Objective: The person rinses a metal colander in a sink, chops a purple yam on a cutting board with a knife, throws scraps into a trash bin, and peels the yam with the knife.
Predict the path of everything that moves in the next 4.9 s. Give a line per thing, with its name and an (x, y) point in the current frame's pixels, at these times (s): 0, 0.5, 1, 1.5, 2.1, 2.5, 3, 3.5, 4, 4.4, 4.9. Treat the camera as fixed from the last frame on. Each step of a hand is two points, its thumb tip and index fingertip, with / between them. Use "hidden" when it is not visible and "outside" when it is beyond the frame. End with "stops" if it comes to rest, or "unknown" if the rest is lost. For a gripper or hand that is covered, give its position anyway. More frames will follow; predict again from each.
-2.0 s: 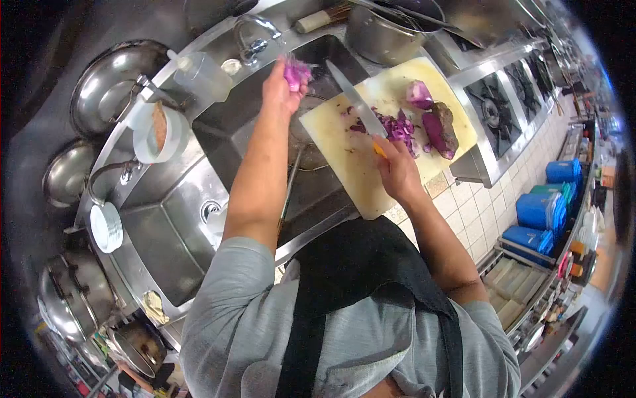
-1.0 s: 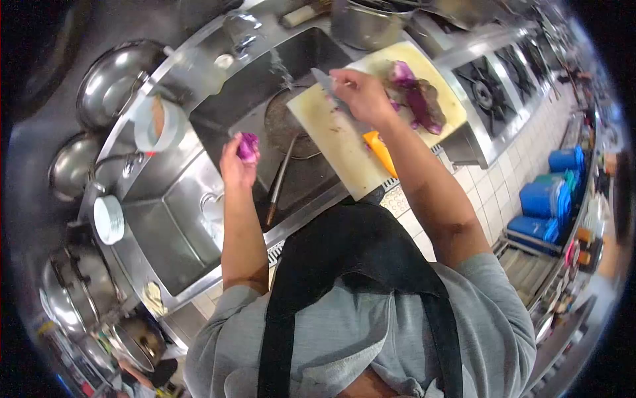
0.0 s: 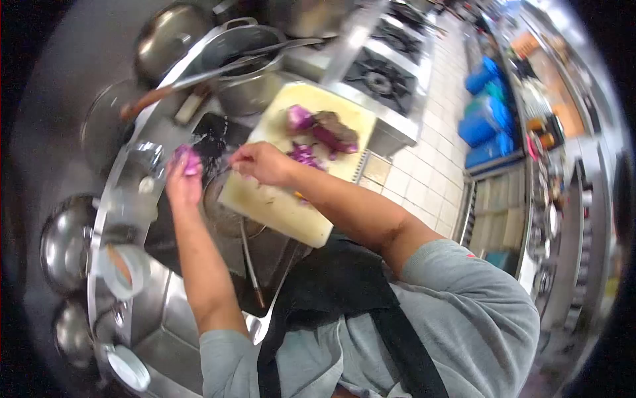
peeled purple yam chunk: (187, 160) (175, 168) (270, 137) (351, 197) (463, 165) (459, 197) (442, 222) (475, 213) (475, 218) (480, 216) (472, 226)
stack of small steel bowls: hidden (547, 281) (547, 281) (547, 281) (547, 281) (547, 281) (543, 278) (545, 285) (532, 311) stops
left hand: (184, 155)/(182, 149) (170, 151)/(174, 155) (281, 139)/(270, 127) (357, 196)/(357, 193) (465, 169)/(463, 166) (461, 198)/(461, 196) (442, 224)/(444, 222) (475, 215)/(475, 210) (476, 219)/(476, 215) (481, 217)/(481, 214) (473, 228)/(472, 222)
right hand: (236, 168)/(234, 166) (425, 218)/(424, 214) (416, 309)/(414, 315) (449, 279)/(448, 279) (512, 292)/(508, 296) (541, 295)/(537, 298) (542, 286)/(540, 288) (544, 294)/(541, 295) (529, 319)/(526, 319) (534, 316)/(523, 321) (533, 319)/(524, 329)

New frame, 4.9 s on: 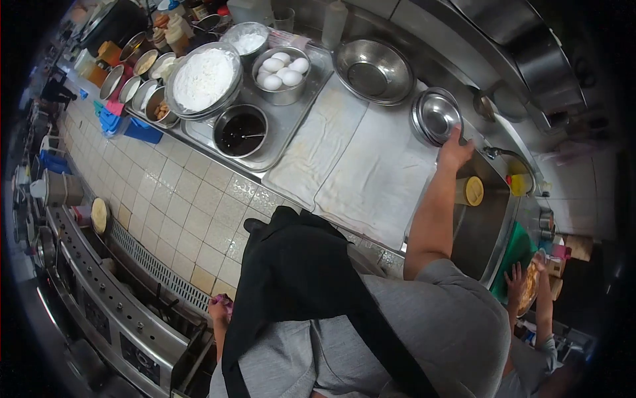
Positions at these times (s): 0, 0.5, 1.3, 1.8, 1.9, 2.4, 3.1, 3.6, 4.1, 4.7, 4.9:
peeled purple yam chunk: (224, 302) (223, 299) (248, 368) outside outside outside outside outside stops
perforated metal colander: (374, 72) (372, 69) (166, 169) (208, 390) outside outside outside outside stops
left hand: (226, 299)/(220, 295) (227, 300)/(221, 297) (235, 368)/(239, 365) outside outside outside outside outside stops
right hand: (457, 124)/(466, 138) (373, 101)/(371, 90) (182, 208)/(179, 194) (195, 396)/(194, 394) outside outside outside outside outside outside outside

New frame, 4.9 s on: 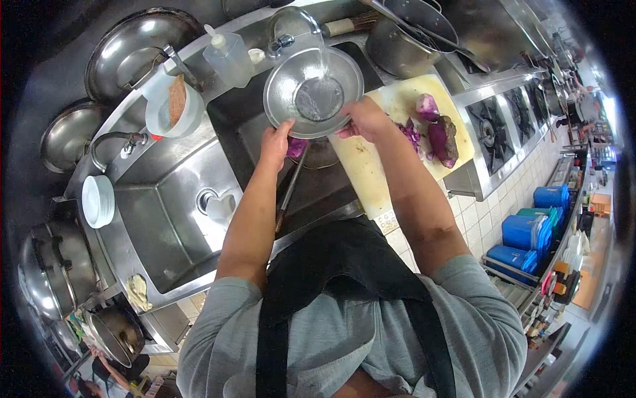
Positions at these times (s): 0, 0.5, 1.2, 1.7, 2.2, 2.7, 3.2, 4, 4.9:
peeled purple yam chunk: (295, 147) (284, 161) (305, 154) (301, 149) (301, 152) (301, 148) (296, 143) hidden hidden
perforated metal colander: (314, 91) (301, 105) (321, 95) (311, 90) (311, 93) (308, 86) (309, 84) (414, 90) (456, 125)
left hand: (289, 118)/(290, 122) (277, 136)/(280, 142) (294, 126)/(293, 132) (281, 120)/(283, 124) (282, 120)/(282, 123) (280, 117)/(278, 114) (279, 110)/(283, 110) (303, 139)/(299, 129) (324, 165)/(326, 154)
right hand: (340, 112)/(334, 108) (333, 105)/(331, 107) (312, 99)/(322, 70) (297, 104)/(298, 77) (296, 107)/(298, 81) (309, 90)/(309, 74) (340, 93)/(343, 84) (441, 136)/(446, 119) (472, 168)/(476, 156)

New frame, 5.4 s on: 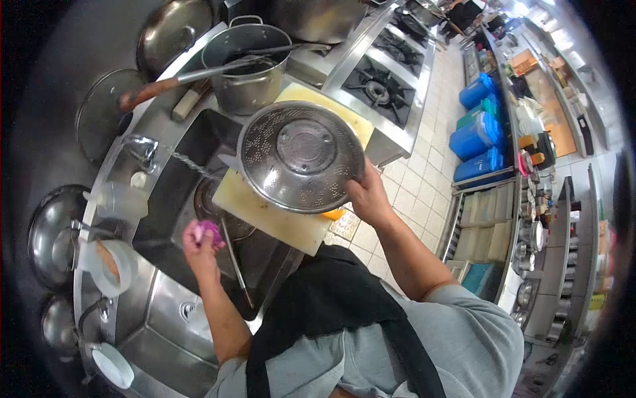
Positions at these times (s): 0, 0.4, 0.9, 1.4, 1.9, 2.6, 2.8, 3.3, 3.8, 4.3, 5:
peeled purple yam chunk: (208, 234) (365, 93) stops
peeled purple yam chunk: (297, 122) (297, 122) (297, 122) (298, 115) (281, 104) (379, 103) stops
knife with orange handle: (333, 213) (333, 213) (333, 213) (333, 213) (333, 213) (333, 213) (333, 213) (292, 189) (280, 191) (341, 175) (331, 176)
perforated metal colander: (300, 156) (291, 173) (392, 94) (374, 94) stops
left hand: (208, 231)/(196, 220) (226, 221)/(210, 197) (286, 196)/(272, 182) (297, 135)/(306, 112) (297, 111)/(281, 99) (325, 96)/(312, 89) (258, 157)/(245, 154) (245, 204)/(240, 202) (239, 218)/(236, 214) (291, 220)/(257, 199) (314, 197)/(284, 155)
right hand: (346, 178)/(345, 148) (333, 182)/(324, 162) (407, 111)/(400, 110) (391, 112)/(384, 116) (418, 158)/(413, 159) (406, 162)/(401, 163) (398, 160)/(394, 161) (327, 220)/(318, 201) (313, 212)/(302, 188) (357, 194)/(354, 178) (359, 200)/(354, 186)

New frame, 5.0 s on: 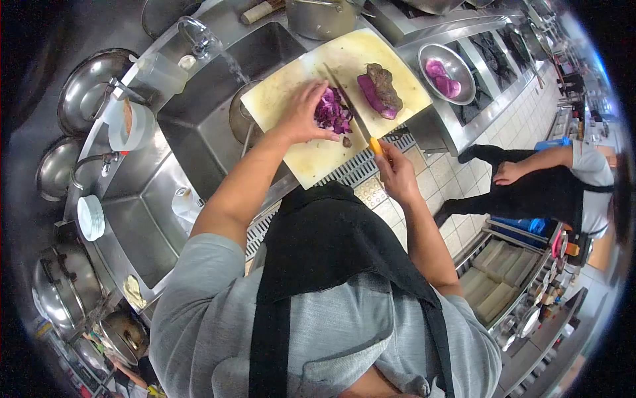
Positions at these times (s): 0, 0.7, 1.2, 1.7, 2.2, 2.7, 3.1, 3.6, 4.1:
knife with orange handle: (360, 121) (341, 138) (343, 110) (352, 101) (348, 101) (359, 108) stops
large handful of purple yam peels: (331, 111) (337, 106) (314, 90) (263, 138) (243, 275) (259, 346) (243, 373) (227, 376) outside
left hand: (335, 135)/(324, 82) (349, 113)/(341, 84) (295, 73)/(307, 70) (237, 134)/(248, 120) (224, 287)/(221, 277) (251, 359)/(242, 352) (240, 383)/(233, 380) (227, 386)/(220, 385) outside
right hand: (377, 158)/(380, 144) (349, 159)/(344, 150) (343, 149)/(350, 135) (357, 135)/(356, 113) (353, 136)/(347, 118) (279, 248)/(265, 242) (303, 240)/(300, 235) (230, 266)/(234, 263) (225, 258)/(227, 257)

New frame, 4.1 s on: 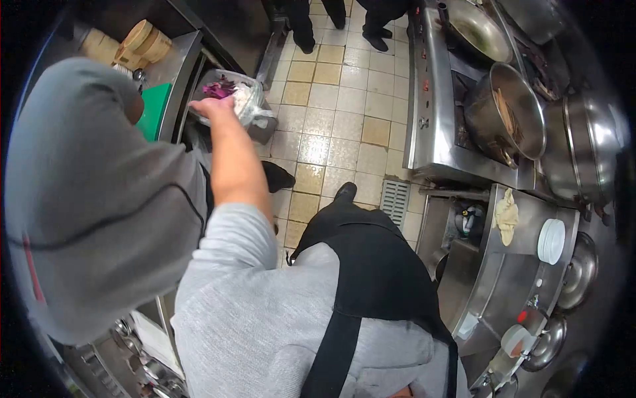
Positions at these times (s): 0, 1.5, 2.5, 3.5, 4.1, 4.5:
small handful of purple yam peels: outside outside outside outside (434, 397) (453, 380)
left hand: (191, 100)/(207, 92) (440, 339)/(434, 342) (450, 381)/(447, 382) (445, 389)/(446, 387) (443, 390)/(445, 387) (462, 371)/(459, 378)
right hand: (422, 291)/(420, 293) (350, 380)/(351, 379) outside outside outside outside

